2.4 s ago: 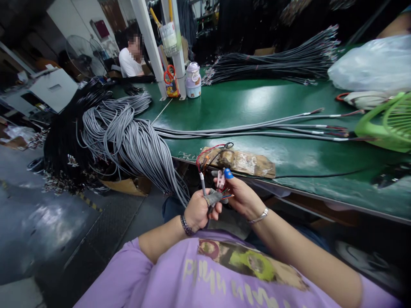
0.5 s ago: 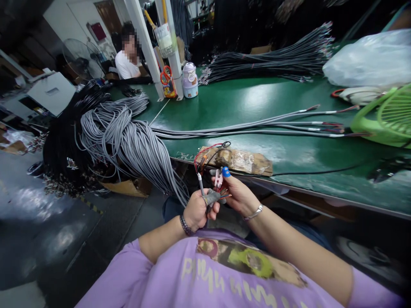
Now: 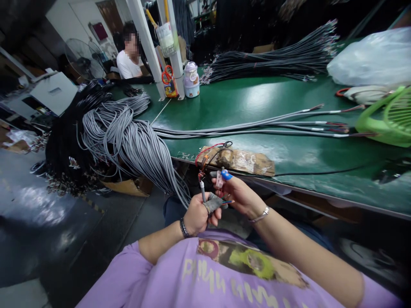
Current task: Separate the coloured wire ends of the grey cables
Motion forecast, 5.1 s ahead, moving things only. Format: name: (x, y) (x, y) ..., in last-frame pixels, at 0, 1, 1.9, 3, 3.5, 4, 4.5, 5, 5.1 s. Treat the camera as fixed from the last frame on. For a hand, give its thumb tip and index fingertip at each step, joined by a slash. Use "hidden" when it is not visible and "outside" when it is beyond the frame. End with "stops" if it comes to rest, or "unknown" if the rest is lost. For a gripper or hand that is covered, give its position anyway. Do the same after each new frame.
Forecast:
left hand: (222, 198)/(219, 205) (220, 192)/(218, 200) (218, 190)/(219, 198) (217, 190)/(219, 197) (216, 193)/(218, 200) (214, 189)/(215, 196) (214, 190)/(215, 198) (219, 199)/(216, 208) (223, 202)/(219, 211)
right hand: (221, 171)/(217, 177) (225, 169)/(218, 175) (224, 167)/(216, 177) (224, 171)/(218, 178) (226, 168)/(218, 176) (227, 168)/(216, 178) (227, 167)/(218, 176) (217, 194)/(223, 198) (217, 196)/(220, 199)

